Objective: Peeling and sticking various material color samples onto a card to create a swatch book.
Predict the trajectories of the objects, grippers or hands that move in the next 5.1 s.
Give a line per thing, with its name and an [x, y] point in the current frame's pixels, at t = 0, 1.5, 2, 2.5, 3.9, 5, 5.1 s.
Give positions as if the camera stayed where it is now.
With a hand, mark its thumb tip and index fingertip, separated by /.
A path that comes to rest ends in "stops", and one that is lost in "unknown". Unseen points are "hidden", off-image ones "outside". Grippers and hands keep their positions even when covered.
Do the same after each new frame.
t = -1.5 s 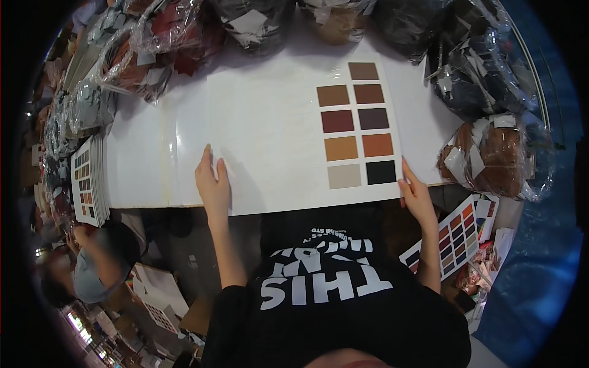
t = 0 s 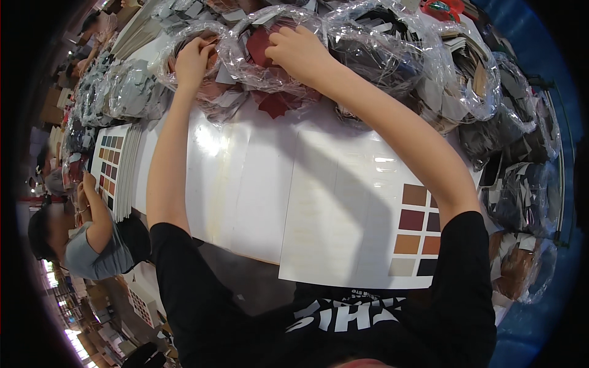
dark red swatch: hidden [255, 48] [260, 43] [392, 208] [374, 240] stops
burnt orange swatch: hidden [183, 65] [297, 240] [349, 271] [367, 267] stops
left hand: [212, 46]/[208, 46] [168, 67]/[167, 75] [283, 243]/[277, 245] [332, 267]/[336, 266] [353, 261]/[352, 261] [338, 280]/[350, 270] [340, 280]/[352, 270]
right hand: [280, 58]/[273, 54] [274, 58]/[272, 54] [269, 46]/[270, 40] [409, 207]/[414, 209] [382, 242]/[386, 247] [381, 262]/[382, 265] [381, 260]/[382, 264]

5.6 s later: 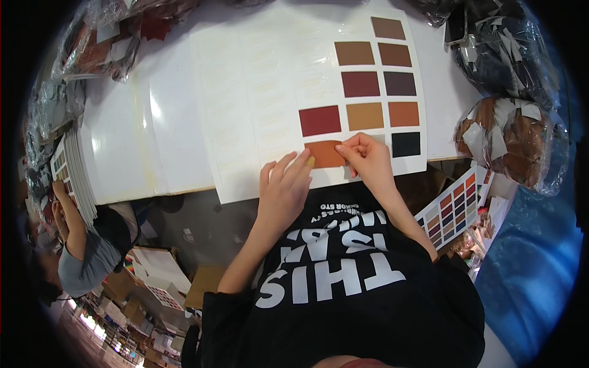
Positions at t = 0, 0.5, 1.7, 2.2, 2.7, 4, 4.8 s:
tan swatch: hidden hidden hidden hidden hidden [319, 54] [308, 61]
left hand: [306, 179]/[311, 159] [326, 184]/[331, 158] outside unknown
right hand: [339, 147]/[343, 152] [344, 145]/[356, 150] [377, 49]/[386, 50] unknown

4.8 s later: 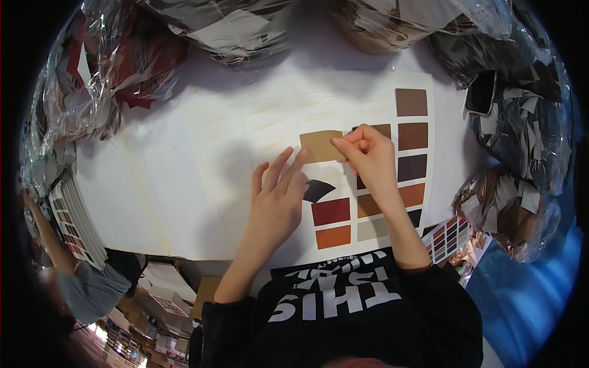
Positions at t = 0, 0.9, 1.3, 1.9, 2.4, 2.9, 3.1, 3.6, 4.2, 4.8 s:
charcoal black swatch: [318, 190] [319, 207] [330, 182] [328, 181] [329, 179] [319, 177] [333, 180] stops
left hand: [301, 187]/[300, 185] [293, 203]/[301, 177] [295, 214]/[298, 195] [310, 205]/[310, 184] [337, 212]/[335, 178] [347, 207]/[348, 171] [349, 208]/[350, 167] unknown
right hand: [337, 141]/[345, 147] [336, 199]/[337, 192] [348, 169]/[351, 173] [344, 169]/[347, 172] [349, 167]/[363, 170] [368, 191]/[381, 193] [381, 198]/[392, 199] [526, 237]/[535, 237] [544, 52]/[542, 46] unknown

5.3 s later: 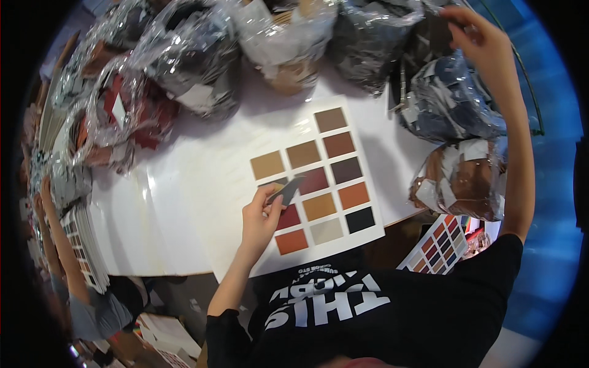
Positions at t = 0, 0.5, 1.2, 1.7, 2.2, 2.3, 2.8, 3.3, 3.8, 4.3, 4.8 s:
slate gray swatch: [288, 190] [289, 191] [295, 156] [299, 157] [287, 157] [279, 160] [260, 142] [258, 141] [264, 140] [259, 139] hidden
dark olive swatch: [439, 33] [335, 121] [297, 135] [295, 134] [294, 129] stops
left hand: [279, 197]/[276, 187] [282, 196]/[280, 193] [289, 167]/[282, 164] [286, 168]/[283, 164] [272, 168]/[273, 162] [266, 172]/[268, 163] [245, 177]/[242, 158] [256, 174]/[253, 155] [265, 167]/[259, 144] [278, 158]/[274, 130] [476, 89]/[476, 81]
right hand: [447, 29]/[443, 18] [348, 117]/[349, 113] [311, 134]/[317, 140] [309, 138]/[316, 142] [297, 153]/[302, 145] [291, 164]/[294, 160] [277, 140]/[284, 145] [274, 140]/[281, 145] [284, 137]/[300, 138] [329, 194]/[342, 196] [396, 227]/[406, 232]

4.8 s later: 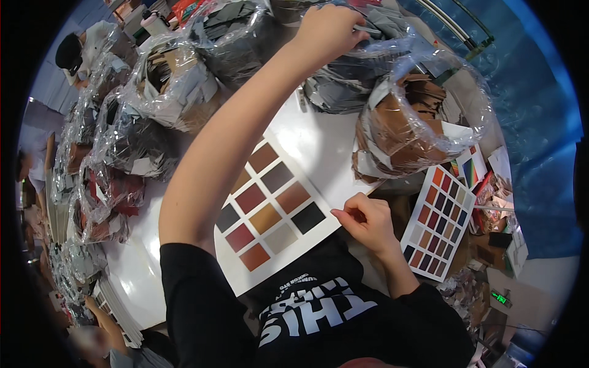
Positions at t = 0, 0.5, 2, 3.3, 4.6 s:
dark blue swatch: hidden hidden [245, 238] [256, 254] [221, 199]
left hand: [358, 31]/[356, 24] [357, 39]/[350, 32] [219, 254]/[219, 247] [201, 242]/[197, 245] [181, 224]/[173, 211]
right hand: [333, 213]/[348, 214] [457, 119]/[466, 125] [441, 71]/[441, 65] [210, 210]/[216, 211] [193, 191]/[200, 191]

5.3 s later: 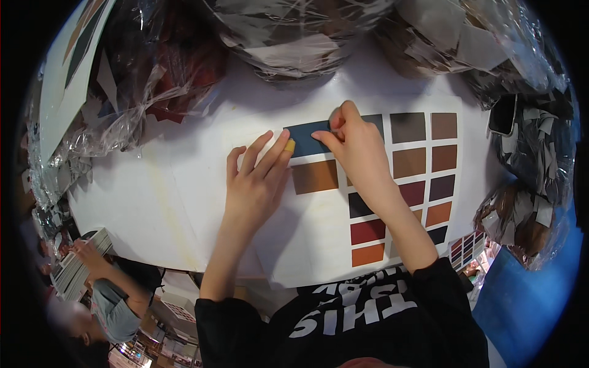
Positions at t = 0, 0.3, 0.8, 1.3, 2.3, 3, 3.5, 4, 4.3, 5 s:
white swatch card: [364, 203] [364, 203] [358, 200] [182, 248] [152, 238] stops
white swatch card: [69, 69] [69, 69] [69, 69] [69, 69] hidden [373, 215] [374, 190] stops
dark blue swatch: [308, 139] [289, 128] [120, 198] stops
left hand: [282, 171]/[290, 147] [332, 173]/[329, 134] [397, 264]/[410, 234] outside outside [245, 265]/[260, 236] [232, 241]/[214, 222] [71, 94]/[68, 96] [72, 92]/[64, 95] [235, 270]/[232, 270]
right hand: [318, 136]/[335, 137] [410, 174]/[421, 160] [453, 179]/[453, 160] [291, 239]/[284, 195] unknown

